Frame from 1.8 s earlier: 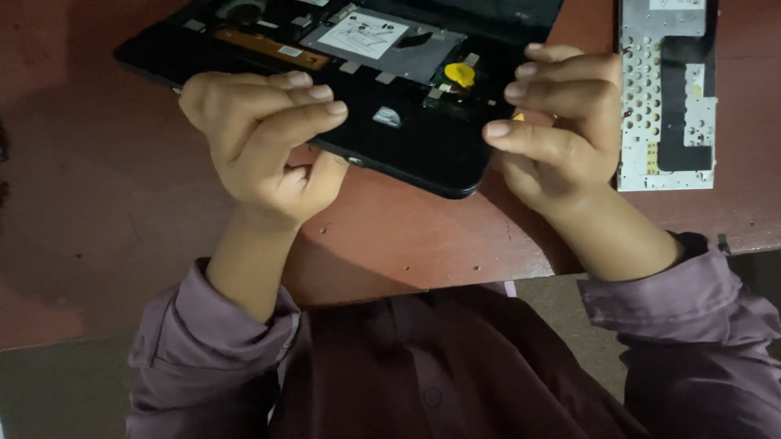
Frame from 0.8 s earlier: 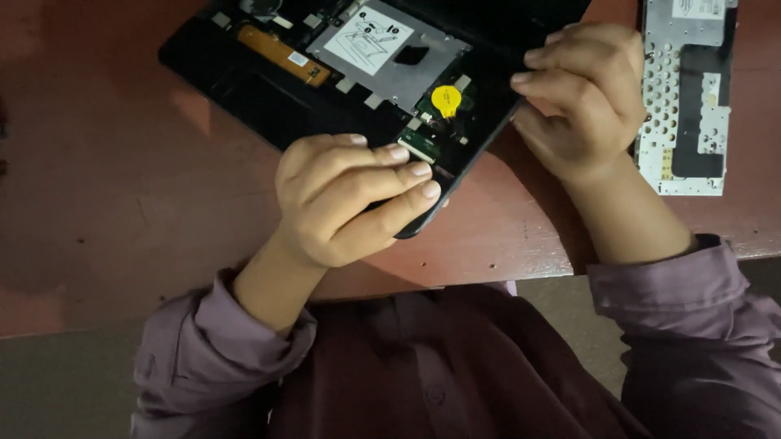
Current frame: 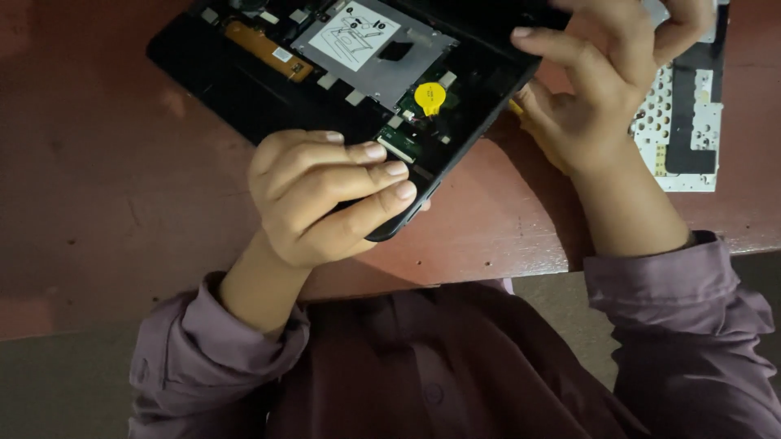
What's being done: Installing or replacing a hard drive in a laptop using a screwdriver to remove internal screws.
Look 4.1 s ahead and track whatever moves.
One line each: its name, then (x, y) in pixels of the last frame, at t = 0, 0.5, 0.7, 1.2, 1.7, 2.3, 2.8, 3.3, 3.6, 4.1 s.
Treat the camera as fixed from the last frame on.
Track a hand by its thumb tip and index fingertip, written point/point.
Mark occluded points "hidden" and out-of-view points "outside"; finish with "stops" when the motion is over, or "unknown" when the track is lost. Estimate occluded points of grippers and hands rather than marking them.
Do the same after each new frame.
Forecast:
black laptop: (348, 55) (372, 74) (378, 122) (385, 155) (373, 148) (359, 122) stops
left hand: (428, 189)/(409, 188) (452, 224)/(450, 230) (490, 264)/(486, 268) (498, 268)/(491, 272) (385, 185)/(361, 116) (368, 213)/(321, 74) (374, 266)/(314, 135) (361, 263)/(320, 155) (364, 245)/(315, 141) (299, 253)/(297, 203)
right hand: (498, 53)/(521, 33) (540, 88)/(520, 84) (537, 126)/(513, 121) (583, 128)/(566, 111) (466, 131)/(430, 100) (361, 213)/(407, 86) (403, 237)/(418, 136) (389, 283)/(408, 145) (385, 249)/(408, 132) (477, 223)/(455, 181)

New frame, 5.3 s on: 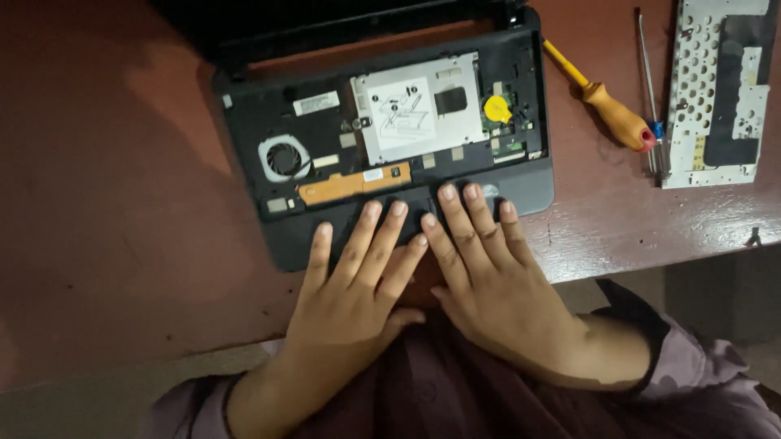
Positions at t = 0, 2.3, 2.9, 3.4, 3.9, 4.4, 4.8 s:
yellow screwdriver with red cap: (604, 102) (604, 102) (604, 102) (604, 102) (609, 186) (619, 353) (628, 354)
tiny black screw: hidden hidden hidden hidden hidden (402, 402) (415, 432)
left hand: (431, 312)/(424, 236) (11, 206)/(30, 177) (140, 241)/(156, 212) (152, 227)/(172, 223) (204, 249)/(202, 256) (405, 399)/(362, 418) (422, 431)/outside
right hand: (437, 284)/(424, 216) (591, 134)/(618, 125) (591, 134)/(625, 126) (596, 131)/(622, 114) (675, 120)/(698, 102) (731, 434)/(716, 307) (731, 404)/(760, 387)

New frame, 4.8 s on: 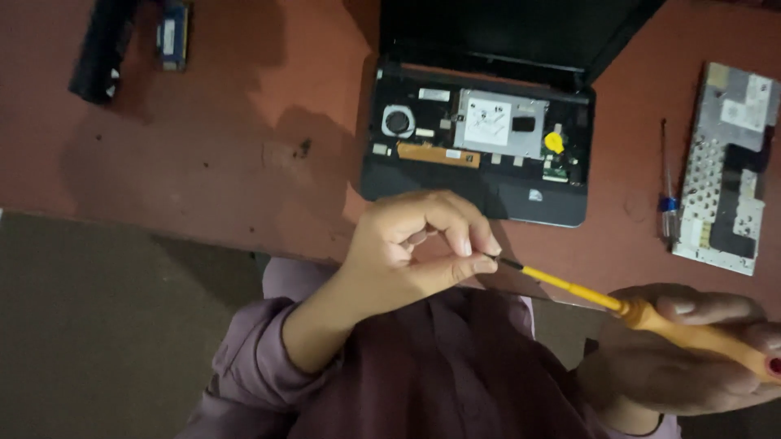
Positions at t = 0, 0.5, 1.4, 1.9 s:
yellow screwdriver with red cap: (653, 321) (658, 334) (667, 243) (507, 54)
tiny black screw: (494, 257) (514, 268) hidden hidden
left hand: (494, 270)/(463, 259) (513, 270)/(500, 277) (474, 158)/(497, 91) (385, 120)/(386, 85)
right hand: (742, 389)/(764, 354) outside/(759, 369) (726, 275)/(761, 271) (506, 39)/(539, 6)

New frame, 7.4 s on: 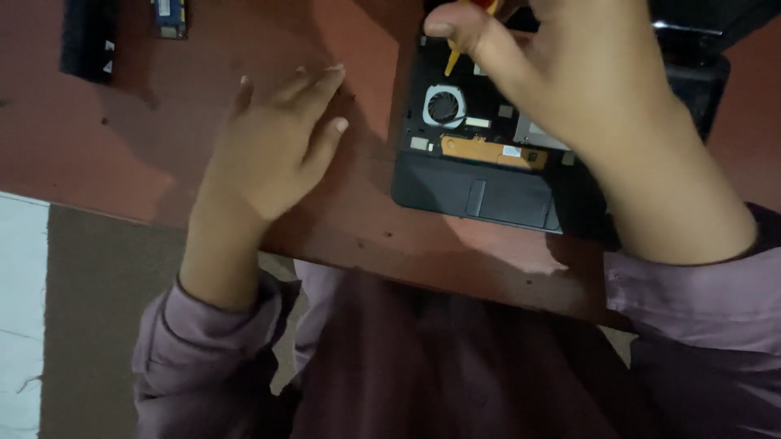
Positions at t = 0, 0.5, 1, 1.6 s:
yellow screwdriver with red cap: hidden (475, 6) outside outside
left hand: (334, 121)/(337, 69) (354, 96)/(360, 90) (349, 100)/(351, 105) (360, 51)/(358, 56)

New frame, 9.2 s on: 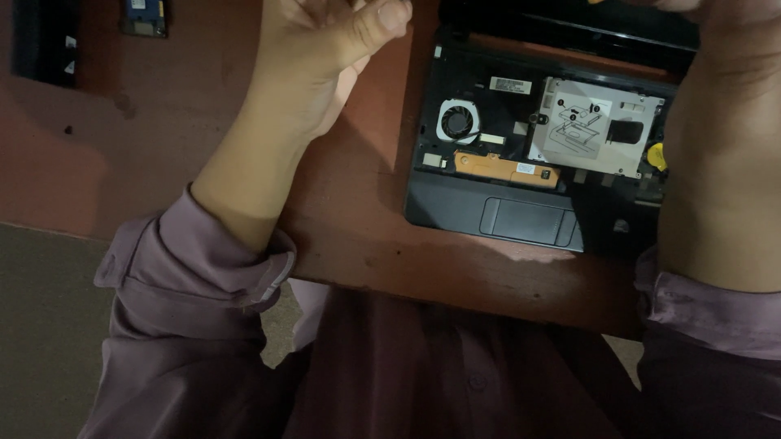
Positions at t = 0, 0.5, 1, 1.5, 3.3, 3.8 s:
yellow screwdriver with red cap: hidden (605, 7) (602, 3) (713, 18) hidden (587, 54)

